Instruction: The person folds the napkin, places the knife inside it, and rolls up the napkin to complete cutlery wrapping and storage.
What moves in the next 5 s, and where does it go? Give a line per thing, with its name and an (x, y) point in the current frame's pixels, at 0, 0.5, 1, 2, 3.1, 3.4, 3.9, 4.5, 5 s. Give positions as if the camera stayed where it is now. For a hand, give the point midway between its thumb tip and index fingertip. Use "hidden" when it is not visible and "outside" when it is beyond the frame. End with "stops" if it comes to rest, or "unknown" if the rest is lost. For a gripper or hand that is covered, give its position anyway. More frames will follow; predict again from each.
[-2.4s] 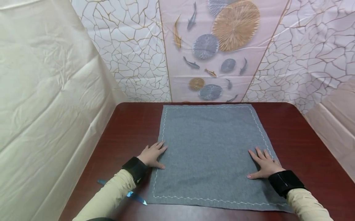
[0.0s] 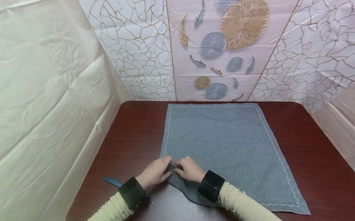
gray stitched cloth napkin: (219, 148) (219, 148) (219, 150) (220, 150) (221, 147) (223, 145) (225, 143) (229, 140) (234, 139)
left hand: (176, 167) (181, 174) (188, 166) (199, 166) (206, 163) (209, 161) (213, 158) (218, 157) (222, 157)
right hand: (180, 170) (196, 153) (212, 141) (225, 129) (239, 122) (243, 120) (248, 119) (254, 115) (260, 109)

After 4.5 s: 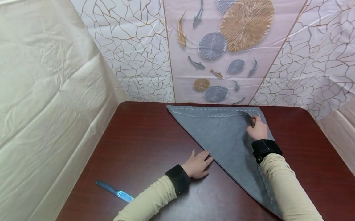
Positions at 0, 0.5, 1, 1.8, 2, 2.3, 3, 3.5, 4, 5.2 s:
gray stitched cloth napkin: (229, 145) (234, 143) (238, 141) (238, 140) (238, 141) (236, 138) (235, 136) (222, 138) (214, 143) (208, 148)
left hand: (215, 164) (220, 164) (224, 165) unknown
right hand: (255, 120) (261, 114) (266, 113) (263, 114) (261, 119) (248, 138) (241, 154) (237, 155) (234, 158) (261, 148)

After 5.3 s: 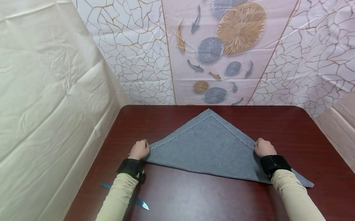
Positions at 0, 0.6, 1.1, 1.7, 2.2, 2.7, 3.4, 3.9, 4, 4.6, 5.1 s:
shiny blue knife: (133, 199) (133, 199) (133, 199) (133, 199) (125, 196) (124, 199) (121, 194) (138, 182) (143, 180) (161, 169) (180, 164)
left hand: (151, 146) (151, 148) (152, 161) (148, 165) (127, 184) (123, 190) (123, 191) (142, 181) (145, 179) (157, 171) (176, 164)
right hand: (259, 145) (263, 153) (270, 171) (274, 177) stops

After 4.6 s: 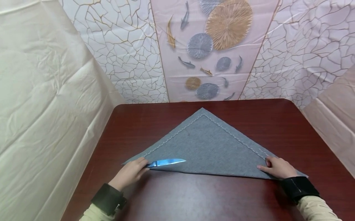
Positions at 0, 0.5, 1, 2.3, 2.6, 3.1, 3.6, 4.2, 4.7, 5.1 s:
shiny blue knife: (154, 164) (172, 157) (187, 154) (209, 156) (208, 160) (209, 164) (209, 162) (209, 164) (200, 165) (200, 165)
left hand: (152, 167) (170, 160) (182, 156) (204, 157) (205, 161) (204, 164) (202, 162) (198, 163) (188, 158) (153, 154)
right hand: (265, 167) (265, 168) (266, 167) (267, 168) (267, 167) (267, 167) (267, 167) (267, 167) (256, 164) (226, 161)

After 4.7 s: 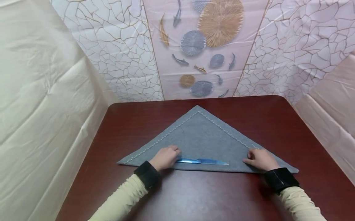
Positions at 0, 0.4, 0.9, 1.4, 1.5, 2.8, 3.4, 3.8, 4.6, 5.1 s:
gray stitched cloth napkin: (197, 144) (197, 144) (197, 144) (198, 144) (198, 143) (200, 142) (197, 133) (201, 141) (203, 143) (204, 143)
left hand: (182, 155) (148, 152) (127, 162) (135, 155) (140, 153) (156, 154) (165, 154) (175, 156) (182, 162) (187, 152)
right hand: (249, 159) (220, 157) (211, 160) (199, 158) (192, 158) (174, 147) (195, 144) (215, 145) (232, 166) (232, 167)

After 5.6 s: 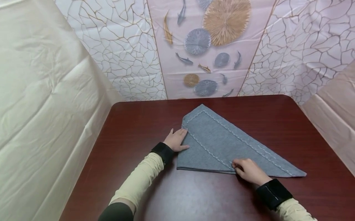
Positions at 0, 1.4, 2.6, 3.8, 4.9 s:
gray stitched cloth napkin: (208, 142) (209, 143) (209, 142) (208, 128) (205, 141)
left hand: (192, 137) (194, 135) (193, 136) (228, 142) (186, 159)
right hand: (237, 167) (291, 170) (284, 158) (240, 158) (234, 170)

